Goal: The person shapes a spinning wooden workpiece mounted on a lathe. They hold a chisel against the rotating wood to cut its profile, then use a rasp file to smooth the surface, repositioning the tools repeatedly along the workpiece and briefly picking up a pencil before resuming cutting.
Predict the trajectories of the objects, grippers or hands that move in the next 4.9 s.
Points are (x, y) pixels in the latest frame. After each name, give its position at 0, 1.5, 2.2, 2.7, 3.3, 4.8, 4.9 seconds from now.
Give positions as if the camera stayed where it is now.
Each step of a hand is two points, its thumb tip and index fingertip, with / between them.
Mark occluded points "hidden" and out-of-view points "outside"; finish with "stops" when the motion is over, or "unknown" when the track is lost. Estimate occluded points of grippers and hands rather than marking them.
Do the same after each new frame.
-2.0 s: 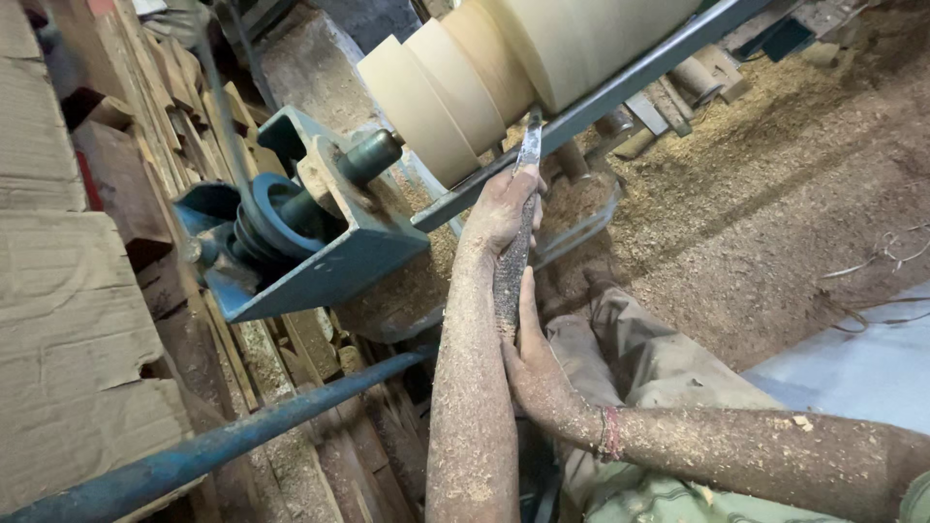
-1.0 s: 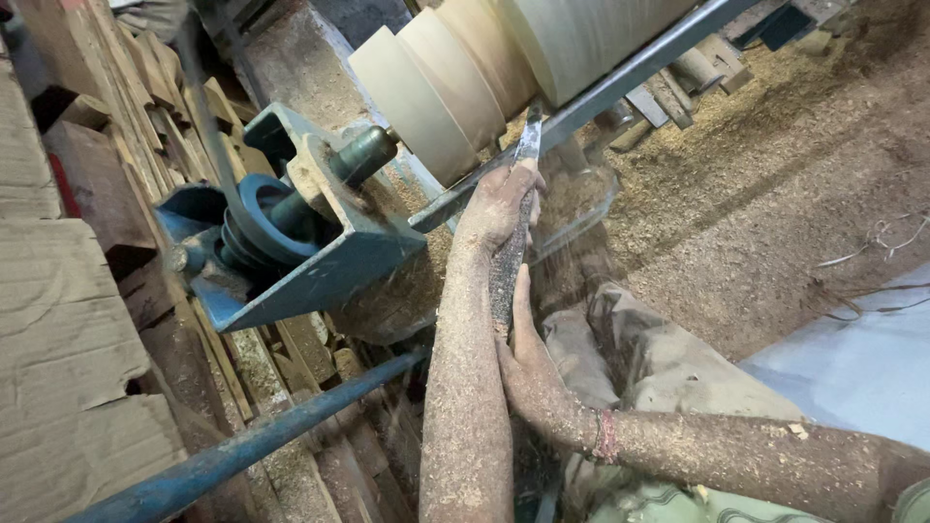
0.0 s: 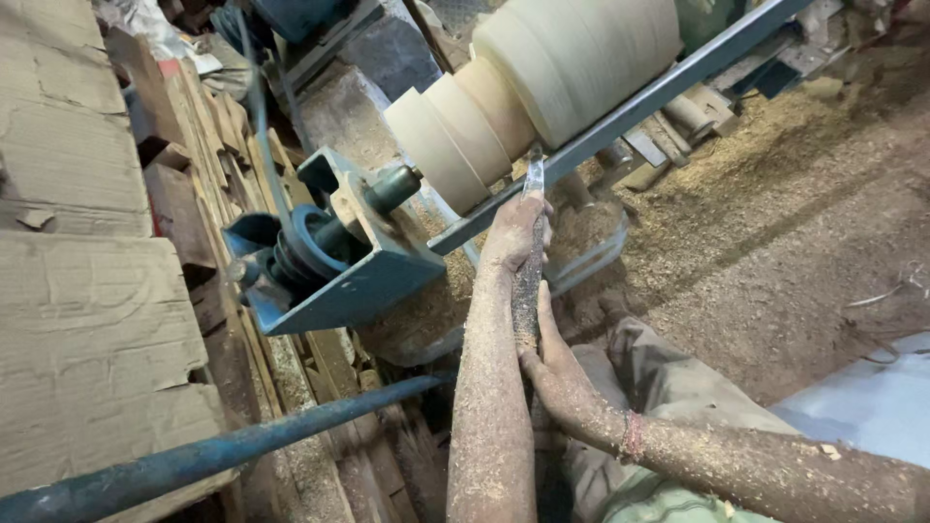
long metal rasp with chisel tip: (526, 293) (661, 234) (625, 258) (603, 266) (660, 234) (646, 243) (647, 235)
left hand: (537, 192)/(547, 214) (554, 164)/(569, 178) (538, 174)/(560, 181) (543, 168)/(566, 178) (546, 165)/(568, 171) (536, 168)/(556, 174) (536, 167)/(556, 179)
right hand: (521, 350)/(547, 283) (694, 278)/(674, 213) (655, 304)/(654, 243) (625, 324)/(633, 258) (693, 275)/(668, 212) (678, 285)/(655, 219) (685, 280)/(658, 215)

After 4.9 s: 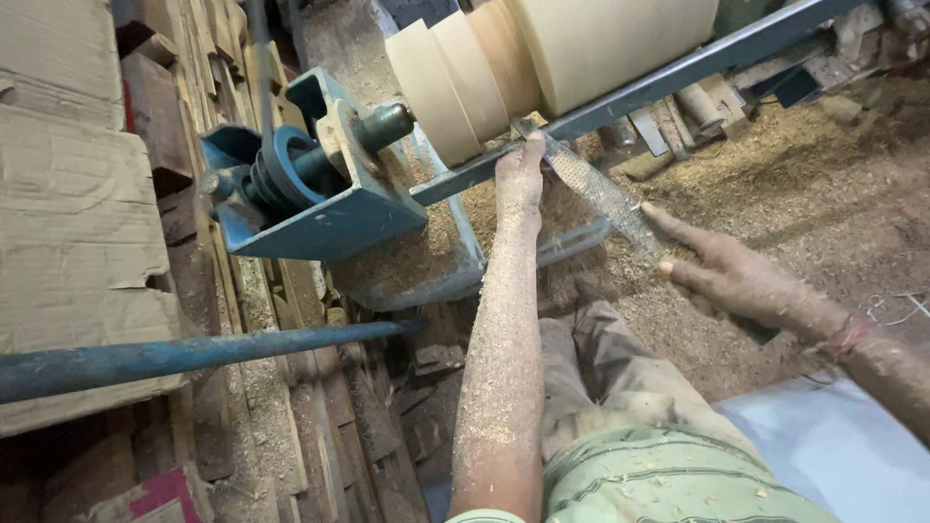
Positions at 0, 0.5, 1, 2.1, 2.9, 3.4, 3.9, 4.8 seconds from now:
long metal rasp with chisel tip: (632, 224) (617, 233) (579, 258) (605, 244) (573, 259) (605, 250) (625, 247) (584, 261)
left hand: (538, 135)/(556, 151) (529, 141)/(550, 151) (535, 139)/(551, 151) (560, 141)/(572, 155) (561, 147)/(572, 165) (577, 141)/(586, 154) (574, 136)/(586, 149) (571, 145)/(582, 159)
right hand: (657, 273)/(646, 205) (643, 282)/(634, 223) (586, 309)/(605, 248) (611, 297)/(624, 232) (570, 314)/(594, 250) (608, 302)/(633, 242) (636, 299)/(638, 225) (576, 317)/(606, 252)

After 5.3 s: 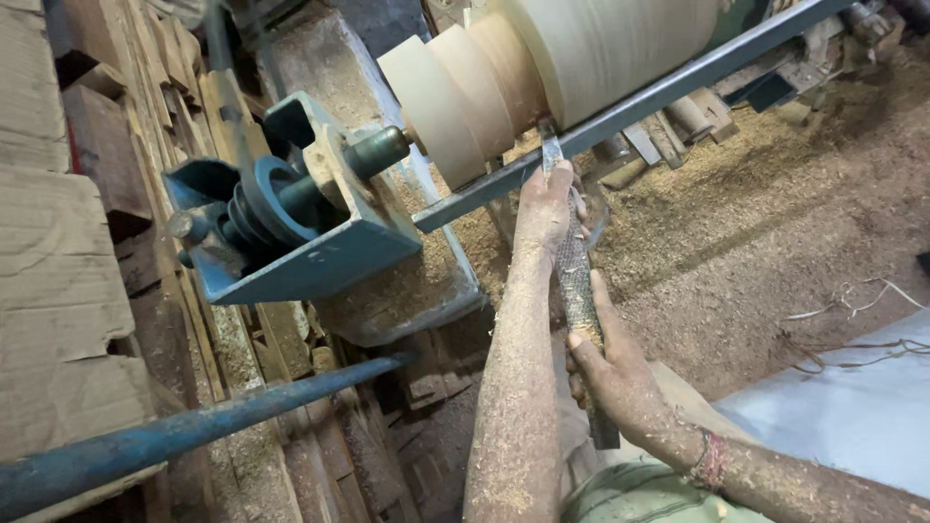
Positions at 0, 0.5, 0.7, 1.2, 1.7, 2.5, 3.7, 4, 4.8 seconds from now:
long metal rasp with chisel tip: (575, 279) (549, 285) (531, 285) (536, 284) (611, 262) (644, 239) (624, 259) (634, 246) (625, 231)
left hand: (564, 162)/(574, 179) (560, 165)/(569, 185) (554, 166)/(562, 190) (558, 160)/(569, 184) (560, 156)/(558, 164) (546, 157)/(551, 164) (535, 162)/(551, 169) (534, 161)/(543, 162) (532, 166)/(543, 166)
right hand: (569, 336)/(599, 268) (541, 347)/(573, 272) (519, 349)/(550, 274) (525, 343)/(558, 272) (624, 319)/(636, 253) (676, 283)/(656, 220) (644, 304)/(628, 229) (659, 292)/(643, 224) (659, 275)/(636, 212)

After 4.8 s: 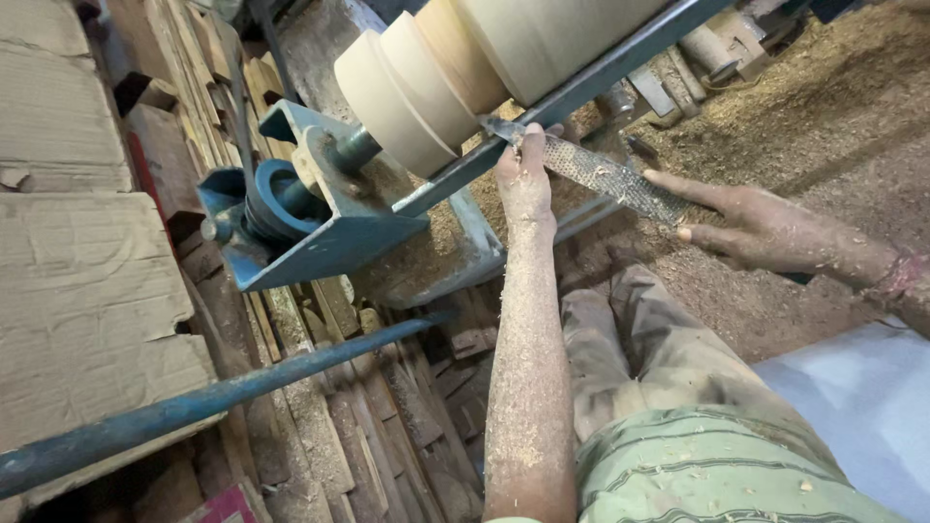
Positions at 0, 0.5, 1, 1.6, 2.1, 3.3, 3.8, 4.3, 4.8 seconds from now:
long metal rasp with chisel tip: (634, 192) (651, 183) (653, 184) (625, 223) (590, 236) (609, 227) (597, 243) (573, 248) (643, 212)
left hand: (533, 129)/(548, 126) (539, 122)/(556, 115) (542, 119)/(557, 120) (545, 130)/(563, 139) (537, 134)/(557, 148) (538, 131)/(558, 144) (543, 130)/(562, 150) (548, 126)/(563, 143) (562, 105)/(586, 112)
right hand: (667, 239)/(646, 171) (699, 229)/(673, 169) (691, 231)/(672, 169) (650, 283)/(648, 211) (612, 305)/(625, 238) (634, 286)/(632, 212) (604, 303)/(617, 227) (571, 311)/(596, 241) (658, 271)/(660, 189)

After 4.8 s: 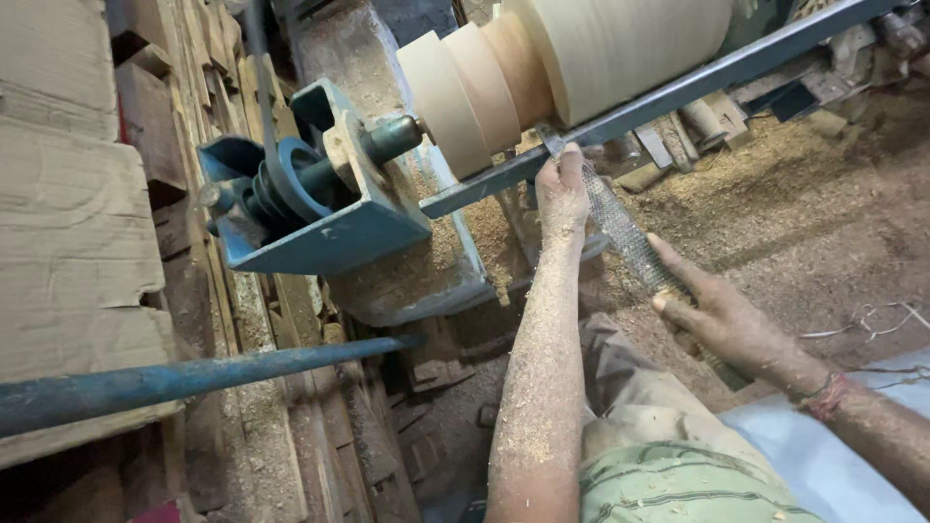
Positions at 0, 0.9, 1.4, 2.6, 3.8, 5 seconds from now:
long metal rasp with chisel tip: (636, 251) (617, 264) (608, 274) (655, 238) (555, 281) (626, 268)
left hand: (572, 146)/(589, 157) (575, 150)/(599, 159) (578, 153)/(602, 165) (580, 139)/(611, 155) (565, 173)/(575, 190) (592, 157)/(604, 175)
right hand: (650, 306)/(654, 232) (627, 324)/(643, 259) (604, 329)/(630, 260) (685, 297)/(687, 229) (540, 337)/(571, 274) (630, 329)/(643, 260)

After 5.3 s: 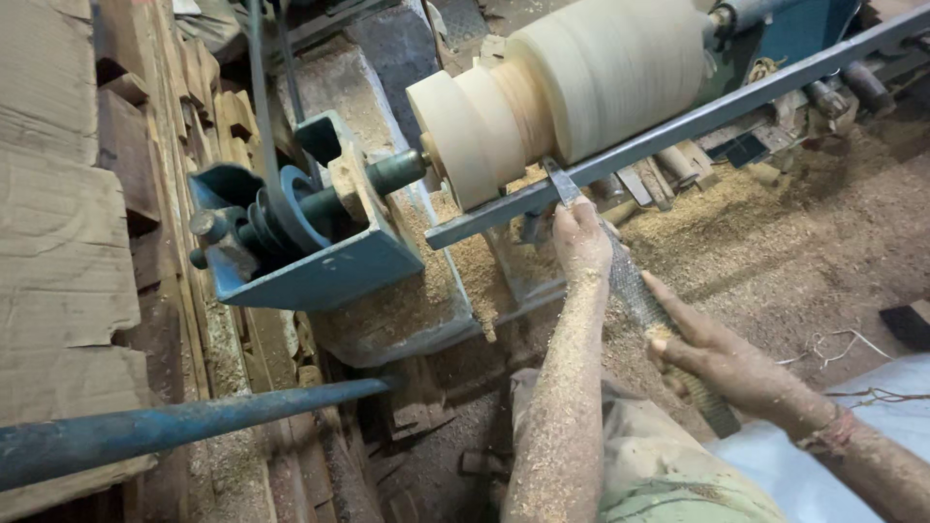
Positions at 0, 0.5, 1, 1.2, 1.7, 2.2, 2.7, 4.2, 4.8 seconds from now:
long metal rasp with chisel tip: (632, 291) (640, 287) (600, 308) (591, 309) (543, 314) (504, 311) (494, 306) (600, 300) (640, 273)
left hand: (579, 202)/(591, 214) (574, 205)/(586, 210) (567, 207)/(576, 220) (566, 207)/(577, 220) (552, 212)/(559, 228) (536, 213)/(541, 236) (531, 216)/(536, 241) (559, 199)/(568, 212) (558, 189)/(567, 194)
right hand: (651, 346)/(647, 276) (665, 335)/(653, 270) (605, 360)/(616, 297) (589, 361)/(609, 302) (539, 376)/(565, 308) (488, 383)/(526, 315) (469, 370)/(516, 289) (611, 348)/(619, 287) (666, 309)/(652, 254)

